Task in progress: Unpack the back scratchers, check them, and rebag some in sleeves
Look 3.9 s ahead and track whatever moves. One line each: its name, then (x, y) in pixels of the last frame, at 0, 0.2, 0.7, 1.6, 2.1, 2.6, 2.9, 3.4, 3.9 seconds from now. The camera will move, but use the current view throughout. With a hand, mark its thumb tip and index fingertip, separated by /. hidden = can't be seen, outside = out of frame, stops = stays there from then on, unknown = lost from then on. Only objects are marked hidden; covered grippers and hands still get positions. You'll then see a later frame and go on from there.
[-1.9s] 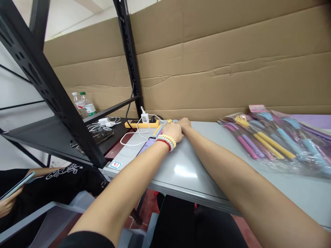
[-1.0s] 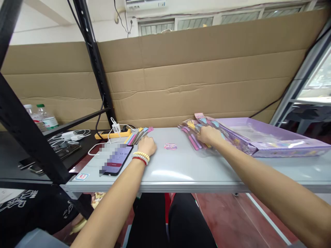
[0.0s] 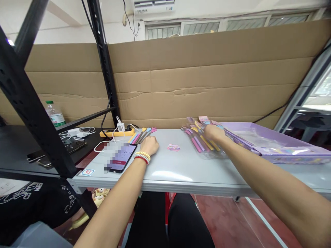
yellow back scratcher: (209, 139) (209, 135) (187, 145) (167, 194) (161, 177) (160, 176) (152, 177) (153, 154) (173, 148)
clear plastic sleeve: (209, 140) (209, 136) (187, 146) (170, 194) (162, 176) (162, 175) (154, 176) (154, 152) (174, 145)
small purple label card: hidden (195, 116) (171, 118) (198, 166) (191, 157) (186, 153) (200, 158) (171, 146) (171, 146)
left hand: (155, 141)/(155, 142) (154, 142)/(155, 143) (184, 140)/(186, 146) (170, 200)/(163, 205) (159, 184)/(153, 193) (160, 183)/(153, 193) (153, 183)/(146, 194) (157, 159)/(152, 166) (178, 150)/(175, 154)
right hand: (205, 134)/(206, 133) (208, 132)/(208, 128) (186, 136)/(185, 139) (199, 174)/(194, 164) (196, 160)/(201, 163) (194, 162)/(189, 159) (208, 157)/(203, 161) (173, 156)/(174, 152) (178, 144)/(180, 148)

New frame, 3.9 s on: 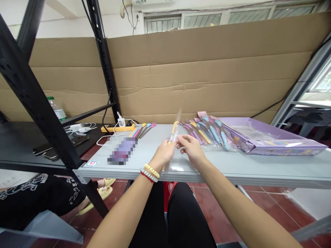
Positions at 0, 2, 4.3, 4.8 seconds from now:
yellow back scratcher: (172, 140) hidden (153, 122) (153, 124)
clear plastic sleeve: (173, 137) (236, 123) hidden hidden
left hand: (177, 142)/(173, 146) (235, 112)/(237, 123) (150, 130)/(146, 131) (149, 134)/(150, 135)

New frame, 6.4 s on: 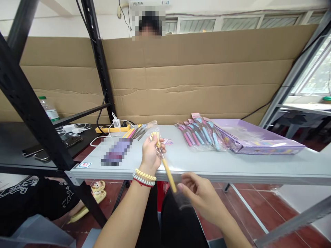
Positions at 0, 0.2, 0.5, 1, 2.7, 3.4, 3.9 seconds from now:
yellow back scratcher: (164, 162) (169, 178) (173, 195) (162, 169) (235, 146) (289, 85) (243, 117)
clear plastic sleeve: (167, 169) (170, 187) (172, 202) (163, 162) (186, 119) (236, 108) hidden
yellow handle grip: (170, 177) (166, 199) (165, 215) (159, 196) (233, 162) (279, 99) (252, 119)
left hand: (157, 134)/(157, 138) (176, 148)/(173, 151) (190, 172)/(186, 171) (167, 166)/(165, 175) (192, 125)/(189, 122) (223, 104)/(215, 109) (190, 125)/(188, 123)
right hand: (182, 180)/(182, 179) (186, 164)/(192, 150) (187, 146)/(188, 147) (196, 144)/(200, 144) (229, 167)/(226, 168) (251, 107)/(267, 110) (242, 123)/(255, 128)

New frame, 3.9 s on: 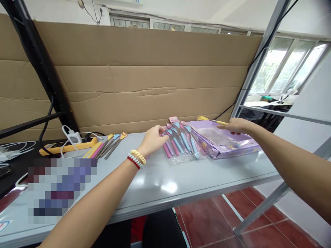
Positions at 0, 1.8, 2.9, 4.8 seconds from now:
yellow back scratcher: (217, 122) (213, 92) (147, 167) (136, 195)
yellow handle grip: (226, 124) (221, 103) (160, 169) (115, 227)
left hand: (166, 136)/(165, 133) (138, 137)/(136, 131) (139, 150)/(145, 156) (121, 232)/outside
right hand: (217, 127)/(228, 132) (209, 117)/(218, 118) (159, 172)/(157, 181) unknown

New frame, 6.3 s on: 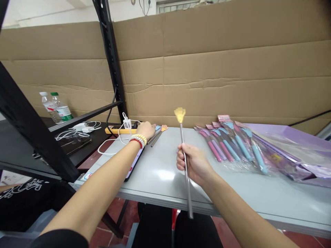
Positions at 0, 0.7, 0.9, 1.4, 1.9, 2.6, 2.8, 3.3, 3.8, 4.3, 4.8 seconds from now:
yellow back scratcher: (184, 155) (197, 164) (174, 135) (153, 131) (151, 135) stops
blue back scratcher: (238, 141) (238, 141) (238, 141) (241, 142) (234, 145) (190, 184) (216, 180) (222, 215) (208, 239) outside (256, 188)
clear plastic sleeve: (239, 141) (239, 141) (239, 141) (242, 143) (236, 146) (186, 177) (215, 170) (222, 197) (206, 201) (156, 177) outside
pink header card: (224, 118) (224, 118) (224, 118) (225, 118) (209, 118) (155, 116) (186, 87) (216, 118) (200, 130) (133, 130) (222, 176)
yellow handle grip: (142, 150) (143, 138) stops
left hand: (157, 127)/(152, 132) (185, 172)/(179, 183) (167, 142)/(162, 149) (156, 134)/(153, 133) (189, 147)/(185, 147) (199, 159)/(193, 159) (261, 176)/(239, 168) (272, 217)/(251, 209) (241, 212)/(215, 194) (168, 165)/(161, 164) (233, 243)/(214, 228)
right hand: (182, 139)/(182, 145) (235, 119)/(227, 133) (232, 122)/(214, 126) (227, 139)/(235, 136) (231, 141)/(228, 141) (217, 212)/(215, 198) (218, 233)/(210, 211) outside/(201, 234) outside/(186, 245) outside (222, 194)/(223, 172)

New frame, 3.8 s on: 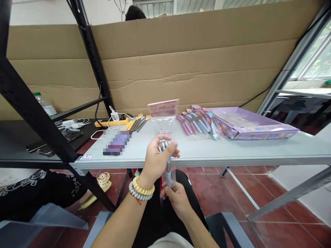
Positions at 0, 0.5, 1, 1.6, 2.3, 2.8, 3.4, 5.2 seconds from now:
blue back scratcher: (168, 167) (171, 187) (192, 135) (188, 139) (188, 145) (188, 131) (171, 120) (219, 78)
clear plastic sleeve: (167, 148) (133, 134) (165, 192) (168, 196) (159, 183) (158, 182) (145, 178) hidden
pink header card: (163, 108) (117, 111) (180, 136) (174, 146) (174, 147) (176, 140) (165, 132) (165, 132)
left hand: (176, 141)/(169, 140) (142, 130)/(139, 133) (180, 165)/(175, 166) (174, 151)/(173, 158) (171, 152)/(172, 157) (166, 153)/(168, 158) (150, 143)/(148, 144) (175, 109)/(175, 114)
right hand: (165, 187)/(162, 186) (164, 195)/(164, 188) (176, 143)/(181, 134) (177, 141)/(179, 146) (184, 146)/(180, 152) (179, 136)/(185, 139) (168, 123)/(171, 125) (213, 84)/(216, 93)

